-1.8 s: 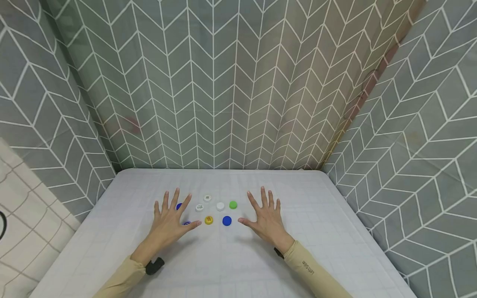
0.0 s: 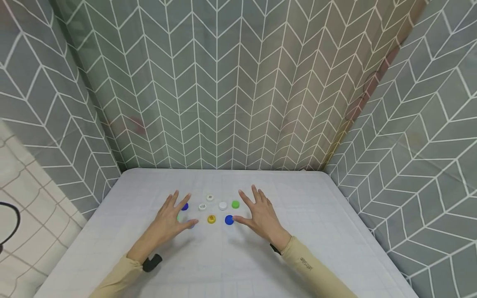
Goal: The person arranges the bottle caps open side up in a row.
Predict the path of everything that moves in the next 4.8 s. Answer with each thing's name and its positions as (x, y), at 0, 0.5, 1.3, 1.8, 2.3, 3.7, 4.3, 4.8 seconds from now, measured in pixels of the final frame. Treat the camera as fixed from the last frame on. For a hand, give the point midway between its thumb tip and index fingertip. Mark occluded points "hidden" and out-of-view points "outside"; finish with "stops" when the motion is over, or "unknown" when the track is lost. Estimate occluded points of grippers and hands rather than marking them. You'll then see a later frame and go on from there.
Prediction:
large green bottle cap: hidden (173, 219) (173, 219) (173, 219) (175, 219) (179, 216) (186, 216) (189, 214)
left hand: (190, 210) (174, 214) (167, 221) (167, 223) (169, 225) (174, 220) (182, 222) (184, 219)
right hand: (235, 207) (208, 213) (178, 221) (171, 225) (174, 223) (177, 219) (182, 221) (186, 217)

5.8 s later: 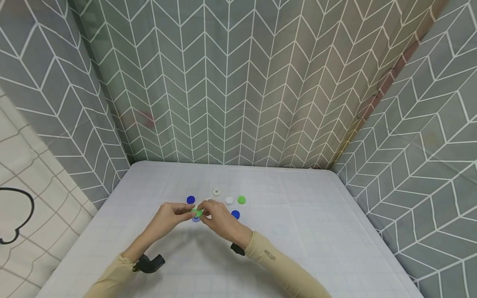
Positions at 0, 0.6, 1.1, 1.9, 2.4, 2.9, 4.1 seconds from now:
large green bottle cap: (198, 213) (199, 222) (203, 233) (203, 251) (203, 252) stops
left hand: (192, 213) (197, 225) (201, 238) (200, 257) (201, 259) (200, 252) (188, 222)
right hand: (195, 217) (196, 228) (201, 237) (203, 258) (203, 260) (204, 252) (200, 218)

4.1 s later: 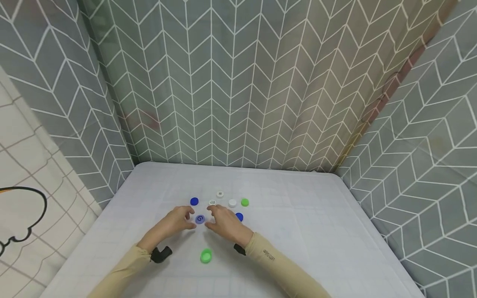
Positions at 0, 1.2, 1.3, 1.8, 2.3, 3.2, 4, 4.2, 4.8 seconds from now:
lavender patterned bottle cap: (200, 219) (200, 221) (200, 221) (201, 221) (205, 219) (217, 218) (222, 217) stops
left hand: (192, 223) (196, 226) (196, 226) (198, 226) (201, 224) (213, 221) (219, 221) stops
right hand: (204, 219) (202, 224) (201, 224) (203, 224) (206, 222) (217, 221) (221, 220) stops

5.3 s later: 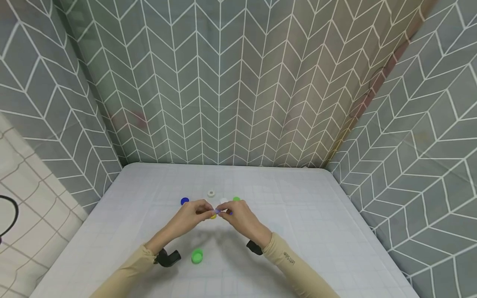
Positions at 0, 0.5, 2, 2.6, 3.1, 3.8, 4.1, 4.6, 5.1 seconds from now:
lavender patterned bottle cap: (217, 212) (214, 212) (213, 246) (213, 254) stops
left hand: (212, 216) (212, 214) (211, 251) (211, 260) (212, 240) (210, 216) stops
right hand: (214, 215) (212, 215) (214, 249) (212, 258) (211, 236) (215, 218) stops

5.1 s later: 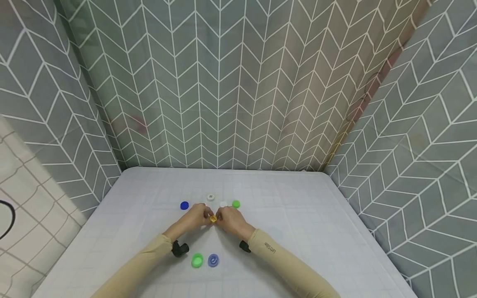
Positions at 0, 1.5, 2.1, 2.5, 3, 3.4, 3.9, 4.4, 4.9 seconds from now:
yellow bottle cap: (213, 219) (219, 212) (220, 211) (220, 215) (225, 229) (226, 247) (226, 255) (226, 260) (226, 260)
left hand: (210, 223) (216, 216) (219, 213) (219, 219) (223, 236) (226, 255) (224, 263) (225, 258) (219, 233)
right hand: (213, 223) (218, 215) (218, 214) (219, 216) (225, 235) (229, 255) (228, 262) (228, 255) (230, 222)

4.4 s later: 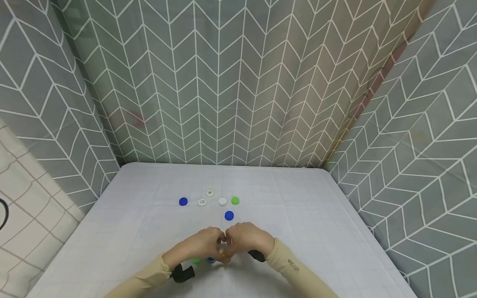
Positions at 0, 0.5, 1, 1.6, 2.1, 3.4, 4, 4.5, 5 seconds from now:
left hand: (224, 256) (218, 231) (221, 221) (223, 219) (225, 221) stops
right hand: (227, 253) (229, 220) (229, 218) (228, 221) (229, 220) (227, 218) (227, 218) stops

